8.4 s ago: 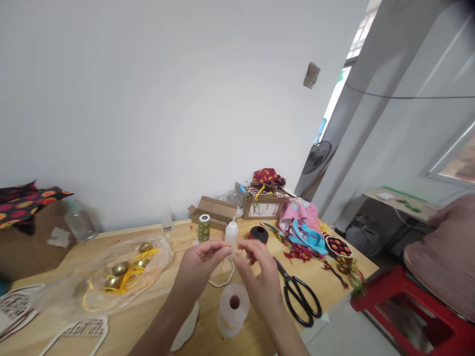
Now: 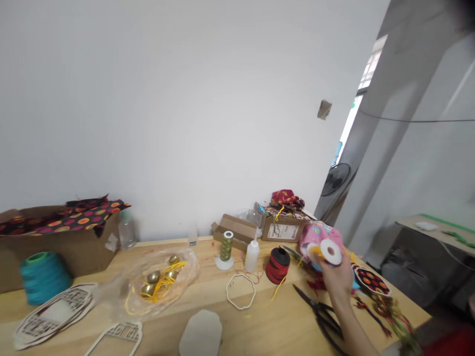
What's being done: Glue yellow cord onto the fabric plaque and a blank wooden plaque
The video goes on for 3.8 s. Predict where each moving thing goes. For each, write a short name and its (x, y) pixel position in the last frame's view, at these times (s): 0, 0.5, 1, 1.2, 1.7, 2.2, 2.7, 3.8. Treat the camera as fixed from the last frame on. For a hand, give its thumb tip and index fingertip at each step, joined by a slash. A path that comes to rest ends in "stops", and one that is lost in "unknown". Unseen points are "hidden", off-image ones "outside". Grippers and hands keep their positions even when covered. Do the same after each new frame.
white spool of yellow cord: (327, 253) (284, 246) stops
short piece of yellow cord: hidden hidden (196, 316) (212, 286) (205, 291) (208, 292) stops
right hand: (324, 244)/(341, 243) (280, 245)/(284, 242) (253, 260)/(255, 256) (232, 258)/(232, 255) (209, 285)/(208, 294) (212, 287)/(210, 295) (212, 286)/(209, 293) (244, 255)/(256, 241)

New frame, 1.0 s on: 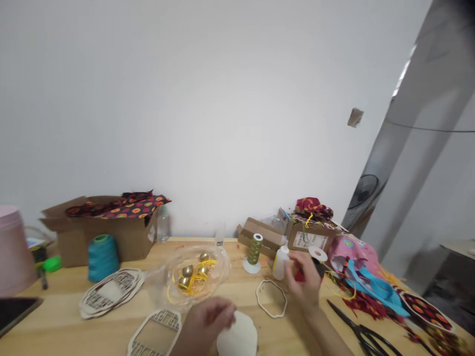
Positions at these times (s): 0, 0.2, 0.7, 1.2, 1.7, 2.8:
short piece of yellow cord: (239, 309) (250, 282) (240, 287) (242, 290) stops
left hand: (244, 301)/(240, 311) (250, 282)/(247, 288) (246, 289)/(242, 292) (241, 295)/(240, 298) (243, 297)/(247, 293) (242, 291)/(244, 297)
right hand: (290, 261)/(291, 257) (269, 256)/(268, 254) (245, 282)/(243, 291) (246, 285)/(243, 293) (246, 283)/(243, 291) (276, 256)/(286, 245)

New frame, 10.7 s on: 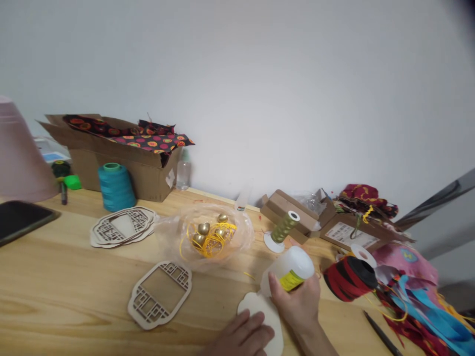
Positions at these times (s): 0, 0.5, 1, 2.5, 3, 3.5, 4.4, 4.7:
white glue bottle with yellow label: (289, 272) (292, 273) (290, 273) (289, 274) (315, 262) (361, 311) stops
short piece of yellow cord: (249, 275) (249, 275) (249, 275) (249, 275) (249, 275) (249, 275) (258, 298) (259, 284)
left hand: (265, 348)/(270, 335) (267, 346)/(272, 334) (270, 347)/(273, 335) (268, 349)/(273, 335) (268, 350)/(271, 339) (256, 355)/outside (273, 314)/(269, 325) (267, 292)/(263, 306)
right hand: (271, 270)/(279, 281) (273, 270)/(281, 283) (271, 271)/(279, 283) (272, 271)/(279, 284) (308, 252)/(308, 260) (354, 315)/(351, 303) (267, 309)/(264, 308) (264, 288)/(258, 291)

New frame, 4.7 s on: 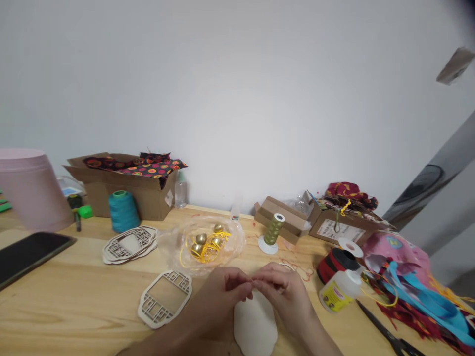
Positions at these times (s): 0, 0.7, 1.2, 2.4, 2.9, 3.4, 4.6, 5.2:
short piece of yellow cord: (252, 282) (243, 276) (244, 280) (250, 279) (248, 281) (254, 291) stops
left hand: (255, 285)/(254, 298) (248, 278)/(250, 290) (249, 280)/(251, 299) (247, 283)/(252, 287) (240, 305)/(247, 304) (238, 306)/(246, 307) (240, 305)/(251, 302) (246, 303)/(244, 309)
right hand: (253, 280)/(248, 284) (248, 278)/(236, 280) (249, 280)/(241, 280) (253, 273)/(254, 281) (256, 286)/(261, 293) (255, 286)/(256, 293) (259, 287)/(255, 294) (259, 284)/(260, 294)

